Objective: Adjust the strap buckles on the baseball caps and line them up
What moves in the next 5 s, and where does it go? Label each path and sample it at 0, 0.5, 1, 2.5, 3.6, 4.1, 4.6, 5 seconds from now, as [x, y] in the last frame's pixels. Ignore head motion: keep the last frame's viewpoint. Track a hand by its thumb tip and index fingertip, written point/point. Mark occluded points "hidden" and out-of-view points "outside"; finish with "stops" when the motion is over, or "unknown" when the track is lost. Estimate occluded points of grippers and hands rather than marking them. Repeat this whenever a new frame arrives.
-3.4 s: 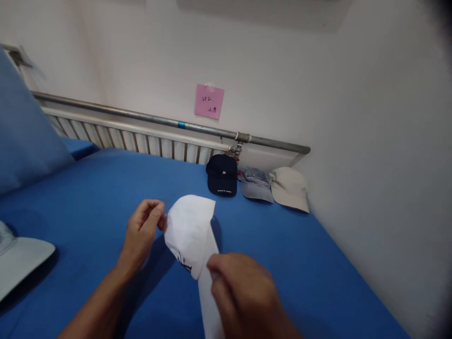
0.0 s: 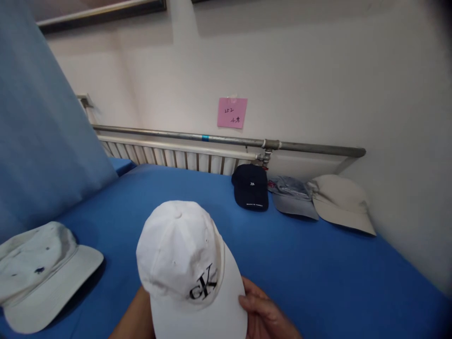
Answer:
white baseball cap with CK logo: [189, 271] [244, 223] [214, 195] [215, 182] stops
pale blue-white baseball cap with polo logo: [44, 271] [44, 271] [44, 271] [44, 271] [6, 287] [220, 191] [285, 270] [267, 283]
right hand: [240, 297]/[224, 279] [267, 255]/[263, 243] [250, 258]/[246, 251] [235, 275]/[234, 271] [229, 281]/[227, 278] [285, 254]/[275, 243] [280, 258]/[272, 256] [274, 277]/[271, 276]

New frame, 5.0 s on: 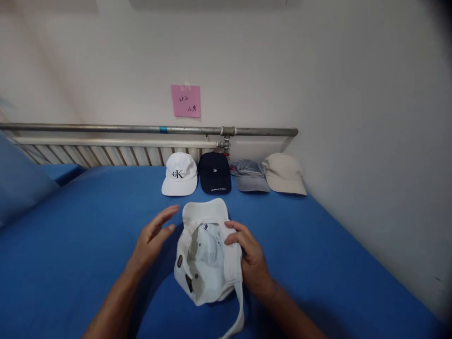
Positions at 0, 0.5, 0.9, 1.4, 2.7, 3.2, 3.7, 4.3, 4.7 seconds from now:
pale blue-white baseball cap with polo logo: [208, 252] [211, 250] [214, 251] [213, 250] [210, 241] stops
left hand: [175, 225]/[176, 210] [187, 282]/[199, 275] [194, 271]/[198, 268] [188, 267]/[194, 262] [194, 254]/[191, 252] [196, 255]/[194, 255] [199, 255]/[197, 254] [198, 252]/[198, 252] [199, 248]/[201, 248]
right hand: [229, 246]/[226, 246] [232, 243]/[229, 242] [252, 327]/[240, 327] [218, 324]/[205, 320] [202, 259]/[204, 258] [204, 261]/[206, 259] [206, 260]/[208, 259] [205, 261]/[208, 259] [203, 255]/[210, 254]

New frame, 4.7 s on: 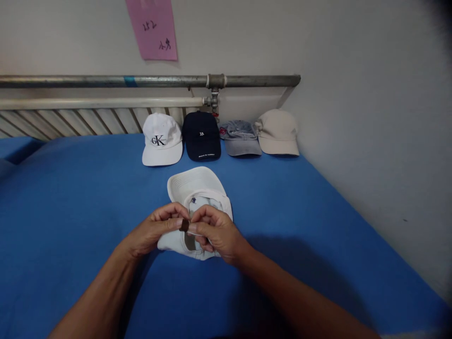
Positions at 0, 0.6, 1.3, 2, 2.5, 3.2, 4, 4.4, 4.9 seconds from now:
pale blue-white baseball cap with polo logo: [198, 208] [199, 210] [196, 214] [195, 217] [195, 217] [192, 221] [194, 220] [195, 221] [197, 220]
left hand: [184, 219]/[186, 217] [183, 231]/[185, 228] [175, 214]/[186, 218] [185, 237]/[187, 229] [188, 240]/[186, 233] [176, 224]/[181, 231] [183, 228]/[189, 232] [179, 274]/[188, 248] [192, 266]/[193, 257]
right hand: [187, 225]/[196, 223] [190, 243]/[193, 231] [200, 237]/[199, 227] [200, 242]/[198, 233] [199, 248]/[196, 240] [201, 244]/[197, 236] [202, 244]/[197, 240] [185, 272]/[192, 260] [194, 268]/[193, 261]

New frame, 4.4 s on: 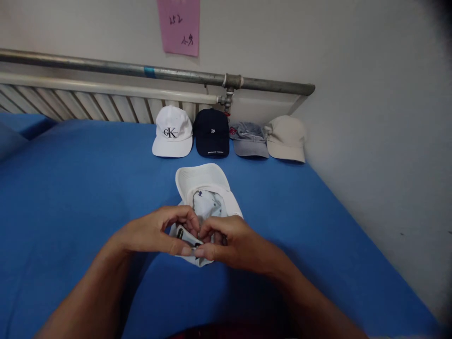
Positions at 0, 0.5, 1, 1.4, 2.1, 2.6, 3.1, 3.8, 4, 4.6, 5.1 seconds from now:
left hand: [190, 254]/[198, 233] [199, 250]/[200, 243] [195, 244]/[197, 238] [195, 237]/[196, 239] [188, 232]/[197, 229] [189, 233]/[190, 235] [198, 237]/[200, 235] [200, 223]/[204, 211] [201, 225]/[204, 212] [207, 229]/[205, 215] [209, 229]/[207, 218]
right hand: [196, 253]/[201, 244] [202, 252]/[201, 246] [205, 238]/[203, 242] [206, 238]/[208, 244] [223, 227]/[223, 233] [215, 237]/[203, 233] [210, 243]/[204, 248] [208, 238]/[204, 241] [211, 232]/[211, 238] [214, 234]/[214, 243] [211, 232]/[203, 232]

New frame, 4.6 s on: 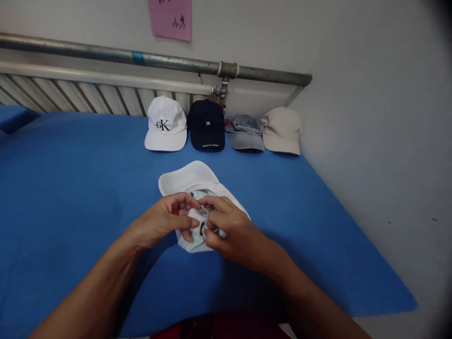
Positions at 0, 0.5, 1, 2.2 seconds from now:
pale blue-white baseball cap with polo logo: [199, 202] [200, 202] [199, 204] [204, 210]
left hand: [201, 223]/[199, 209] [203, 223]/[202, 212] [201, 222]/[199, 210] [200, 233]/[199, 241]
right hand: [209, 228]/[208, 237] [205, 226]/[197, 226] [213, 224]/[211, 226] [221, 232]/[219, 227]

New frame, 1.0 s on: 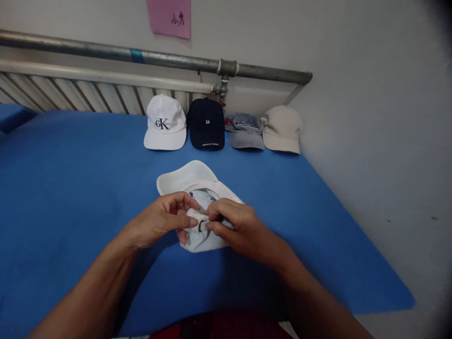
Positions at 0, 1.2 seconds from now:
left hand: [201, 222]/[199, 209] [200, 233]/[198, 240]
right hand: [213, 223]/[211, 225] [220, 232]/[219, 227]

